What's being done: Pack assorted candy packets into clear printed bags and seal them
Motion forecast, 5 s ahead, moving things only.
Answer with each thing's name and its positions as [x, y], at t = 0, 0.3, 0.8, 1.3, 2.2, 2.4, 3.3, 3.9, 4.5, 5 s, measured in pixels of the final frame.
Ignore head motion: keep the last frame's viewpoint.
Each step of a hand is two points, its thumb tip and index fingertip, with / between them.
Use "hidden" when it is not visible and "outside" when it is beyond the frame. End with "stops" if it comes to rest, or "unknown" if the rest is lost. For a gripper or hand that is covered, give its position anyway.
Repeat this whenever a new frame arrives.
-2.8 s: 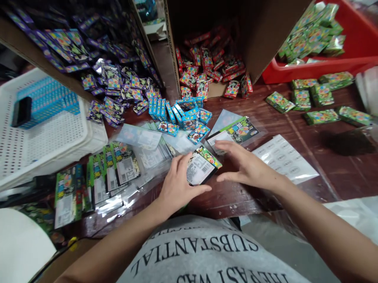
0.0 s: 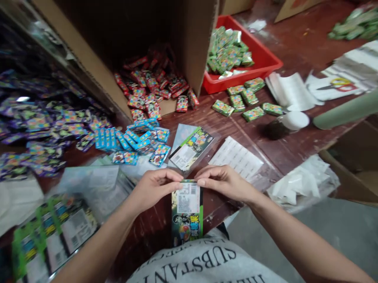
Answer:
filled green and black printed bag: [187, 211] [202, 209] [210, 205] [203, 195] [203, 195] [202, 198] [198, 214] [195, 213] [194, 213] [193, 216]
white sticker sheet: [236, 160] [234, 161] [229, 173] [219, 157] [220, 150] [223, 149] stops
left hand: [183, 185]/[182, 183] [208, 180]/[207, 181] [219, 176]/[220, 176] [218, 143]/[213, 148] [216, 146]/[209, 130] [208, 168]/[208, 166] [201, 179]/[200, 177] [195, 186]/[197, 179] [193, 184]/[195, 180] [191, 183]/[192, 182]
right hand: [199, 186]/[195, 187] [240, 148]/[246, 144] [231, 162]/[233, 157] [231, 143]/[228, 146] [241, 139]/[253, 116] [233, 158]/[238, 133] [211, 180]/[233, 144] [211, 180]/[226, 141] [214, 180]/[225, 142] [202, 181]/[207, 157]

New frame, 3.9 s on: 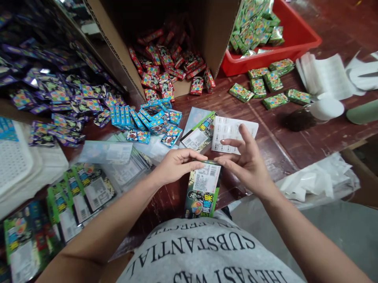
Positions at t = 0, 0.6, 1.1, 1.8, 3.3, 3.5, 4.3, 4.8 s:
filled green and black printed bag: [203, 189] [201, 190] [201, 191] [184, 167] [176, 205] [173, 209] [164, 231] outside
left hand: [204, 166]/[206, 159] [202, 164]/[204, 161] [200, 163]/[201, 162] [163, 188]/[158, 166] [166, 178]/[168, 177] [164, 179]/[166, 178] [156, 203]/[157, 198] outside
right hand: [222, 160]/[241, 123] [225, 160]/[243, 121] [211, 162]/[222, 134] [210, 165]/[224, 140] [184, 176]/[190, 143] [176, 175]/[183, 138] [164, 195]/[159, 188] unknown

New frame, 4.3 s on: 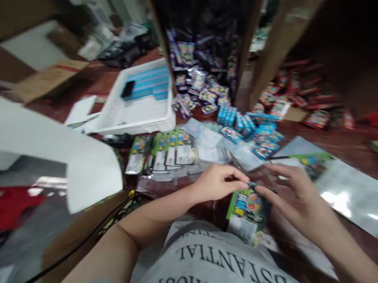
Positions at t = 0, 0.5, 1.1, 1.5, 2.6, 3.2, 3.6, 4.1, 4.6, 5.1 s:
filled green and black printed bag: [248, 214] [124, 151] [116, 145] [135, 142] [130, 154] stops
empty green and black printed bag: [202, 132] [202, 132] [202, 132] [202, 132] [191, 138] [243, 170] [241, 177] [237, 171] [231, 173] [224, 180]
left hand: [248, 187]/[247, 184] [129, 123]/[131, 125] [160, 120]/[159, 119] [132, 146]/[132, 135] [122, 142]/[122, 140] [250, 158]/[253, 158] [256, 166]/[259, 167] [250, 162]/[244, 159] [243, 161]/[239, 158] [240, 168]/[237, 167]

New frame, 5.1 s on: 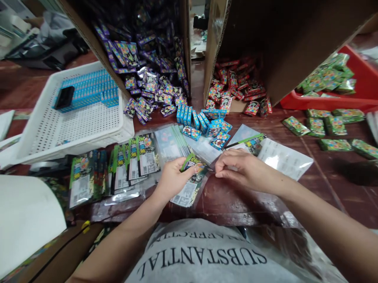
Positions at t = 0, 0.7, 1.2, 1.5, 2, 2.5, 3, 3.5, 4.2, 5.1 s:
empty green and black printed bag: [190, 181] [190, 183] [211, 182] [211, 179] [199, 168] [197, 164] [186, 171] stops
blue candy packet: hidden hidden hidden hidden hidden hidden [214, 130] [225, 132] [258, 176] [234, 186]
purple candy packet: hidden hidden hidden hidden hidden hidden hidden hidden [277, 194] [254, 190]
left hand: [200, 167]/[199, 165] [200, 172]/[201, 168] [215, 180]/[215, 177] [224, 175]/[225, 167] [207, 170]/[202, 164] [186, 153]/[183, 148] [145, 119]/[136, 103] [149, 112]/[147, 114] [282, 185]/[268, 170] [264, 127]/[270, 111]
right hand: [217, 171]/[220, 174] [216, 161]/[209, 162] [234, 167]/[225, 166] [227, 171]/[227, 166] [221, 157]/[218, 155] [200, 156]/[199, 155] [199, 144]/[207, 139] [223, 133]/[223, 129] [267, 203]/[274, 174] [291, 142]/[302, 123]

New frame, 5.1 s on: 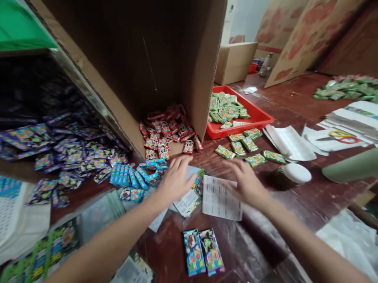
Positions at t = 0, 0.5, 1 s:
red candy packet: [188, 147] [204, 180] [235, 248]
green candy packet: [225, 153] [225, 156] [254, 236]
left hand: [194, 176]/[193, 159] [198, 151]/[195, 137] [228, 233]/[238, 228]
right hand: [220, 182]/[220, 163] [230, 164]/[218, 149] [257, 259]/[247, 214]

